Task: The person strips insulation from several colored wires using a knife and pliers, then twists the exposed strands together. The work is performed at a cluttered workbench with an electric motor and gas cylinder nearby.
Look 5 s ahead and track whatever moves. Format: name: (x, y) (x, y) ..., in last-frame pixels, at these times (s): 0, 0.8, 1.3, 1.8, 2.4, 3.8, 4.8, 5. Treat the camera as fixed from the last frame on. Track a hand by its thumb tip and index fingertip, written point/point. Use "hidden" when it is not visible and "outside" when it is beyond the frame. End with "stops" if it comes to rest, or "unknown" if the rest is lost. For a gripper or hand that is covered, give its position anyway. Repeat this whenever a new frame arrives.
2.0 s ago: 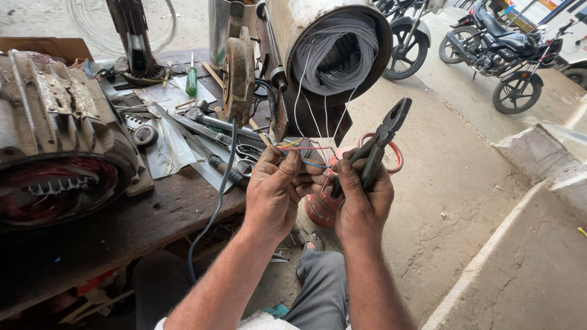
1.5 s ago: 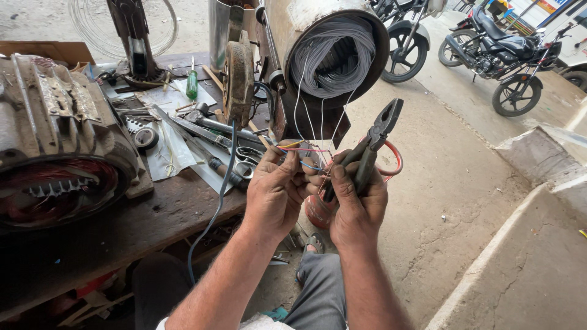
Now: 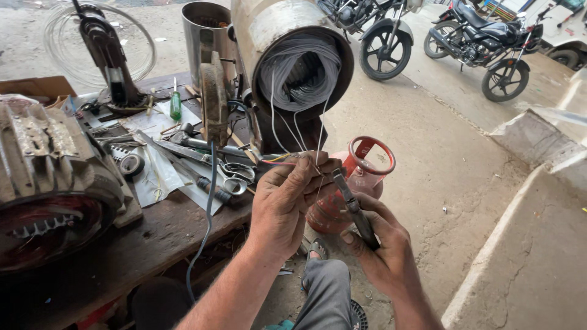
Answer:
black combination pliers: (354, 207) (337, 220) (347, 215) (356, 209) (352, 209) (346, 215) (338, 230) (332, 229)
red, yellow and blue lead wires: (283, 159) (273, 159) (289, 151) (303, 142) (287, 162) stops
left hand: (299, 162)/(321, 160) (312, 172)/(322, 174) unknown
right hand: (344, 232)/(347, 211) (335, 242)/(336, 230) unknown

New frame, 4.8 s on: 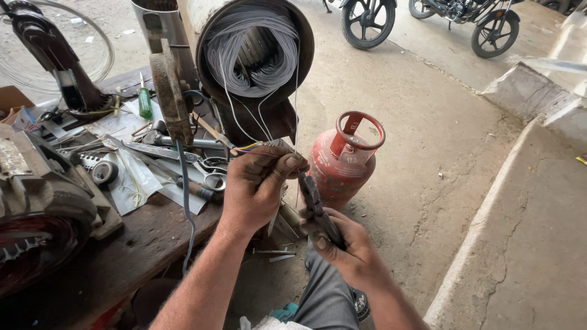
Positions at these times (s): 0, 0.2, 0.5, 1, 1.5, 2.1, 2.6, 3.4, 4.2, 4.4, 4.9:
black combination pliers: (318, 211) (311, 211) (308, 225) (319, 203) (320, 203) (311, 230) (334, 209) (317, 204) (286, 236) (304, 222) (302, 209)
left hand: (293, 159)/(300, 161) (293, 158)/(299, 164) (293, 158)/(301, 162) (293, 158)/(297, 158) (294, 158)/(298, 159) (287, 158)/(298, 159) (269, 180)/(271, 164) (271, 170)/(281, 175) (257, 175)/(267, 176) (259, 175)/(269, 177) (263, 175)/(269, 177)
right hand: (315, 241)/(305, 225) (321, 236)/(306, 238) (331, 236)/(298, 252) (306, 228)/(317, 201) (308, 228)/(321, 209) (330, 249)/(303, 240) (324, 231)/(322, 214) (313, 227)/(316, 206) (302, 251)/(287, 253) (298, 245)/(305, 221) (295, 228)/(309, 206)

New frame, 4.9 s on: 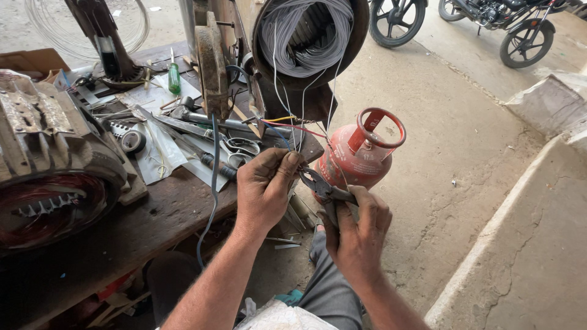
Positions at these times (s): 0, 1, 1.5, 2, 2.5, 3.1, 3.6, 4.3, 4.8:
black combination pliers: (329, 195) (323, 207) (330, 196) (324, 201) (315, 206) (335, 222) (341, 225) (424, 183) (329, 200)
red, yellow and blue lead wires: (285, 126) (286, 126) (287, 128) (287, 130) (287, 129) (293, 130) (298, 126) (306, 125) (295, 133)
left hand: (296, 157)/(301, 160) (294, 158)/(304, 157) (302, 156)/(307, 156) (300, 156)/(306, 157) (295, 157)/(302, 155) (292, 160)/(300, 151) (277, 125)/(292, 127) (276, 120)/(299, 118) (277, 134)/(282, 136)
right hand: (321, 213)/(336, 193) (314, 225)/(322, 203) (318, 221)/(337, 198) (313, 224)/(325, 209) (316, 228)/(308, 229) (338, 247)/(323, 233) (343, 251)/(332, 241) (412, 220)/(422, 188) (325, 225)/(325, 201)

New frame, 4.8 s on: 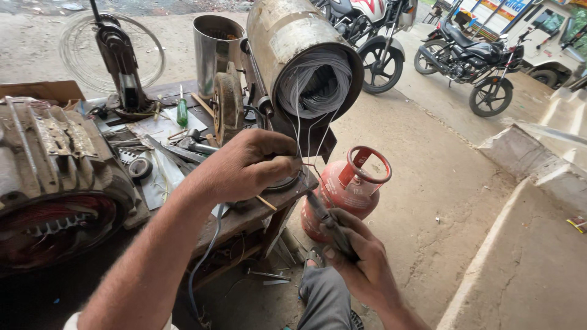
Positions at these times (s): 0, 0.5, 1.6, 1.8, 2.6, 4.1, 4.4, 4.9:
black combination pliers: (330, 226) (328, 206) (307, 220) (311, 212) (303, 229) (307, 227) (318, 221) (312, 226)
right hand: (327, 249)/(327, 228) (324, 231)/(328, 208) (306, 247)/(301, 232) (303, 238)/(317, 210) (322, 234)/(300, 248) (325, 242)/(305, 252) (311, 245)/(318, 226) (307, 254)/(322, 229)

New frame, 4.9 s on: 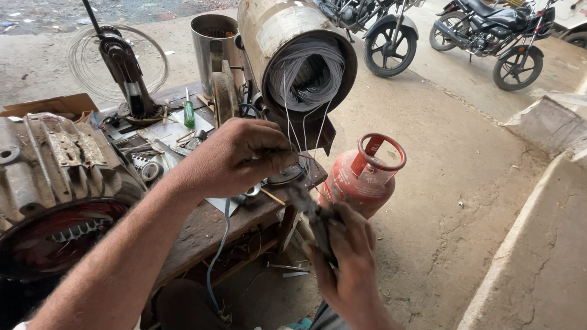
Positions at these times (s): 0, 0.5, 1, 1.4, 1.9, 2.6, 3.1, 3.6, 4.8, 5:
black combination pliers: (316, 218) (379, 181) (370, 176) (373, 168) (382, 172) (361, 150) (344, 149) (340, 151) (385, 147) (382, 157)
red, yellow and blue lead wires: (303, 157) (309, 154) (315, 154) (315, 154) (317, 152) (301, 144) (296, 144) (293, 145) (301, 148) (299, 152)
left hand: (294, 161)/(289, 161) (298, 152)/(300, 152) (308, 151)/(310, 148) (306, 151)/(313, 146) (307, 150)/(314, 143) (313, 146)/(313, 125) (307, 150)/(312, 129) (312, 152)/(313, 127) (310, 152)/(308, 127) (304, 160)/(289, 115)
right hand: (312, 247)/(326, 221) (376, 203)/(396, 179) (377, 196)/(389, 177) (381, 185)/(400, 174) (387, 204)/(402, 189) (357, 180)/(373, 147) (342, 173)/(355, 142) (336, 176)/(365, 161) (376, 176)/(371, 179) (372, 181)/(376, 181)

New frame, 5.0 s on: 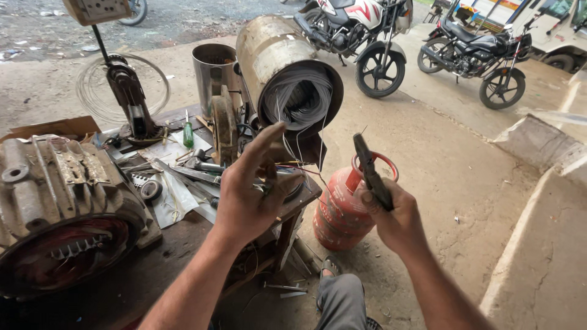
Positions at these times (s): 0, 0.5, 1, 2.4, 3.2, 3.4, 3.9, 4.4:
black combination pliers: (371, 172) (297, 234) (277, 213) (347, 189) (349, 195) (363, 195) (379, 216) (373, 217)
left hand: (297, 175)/(282, 134) (361, 269)/(360, 266) (369, 270)/(366, 264) (329, 213)/(334, 205) (324, 212)/(329, 202) (316, 199)/(322, 188) (259, 200)/(255, 189) (285, 229)/(287, 226)
right hand: (362, 195)/(366, 195) (300, 247)/(309, 235) (277, 229)/(284, 216) (365, 208)/(359, 192) (362, 211)/(363, 201) (367, 214)/(366, 205) (376, 233)/(373, 221) (378, 237)/(374, 228)

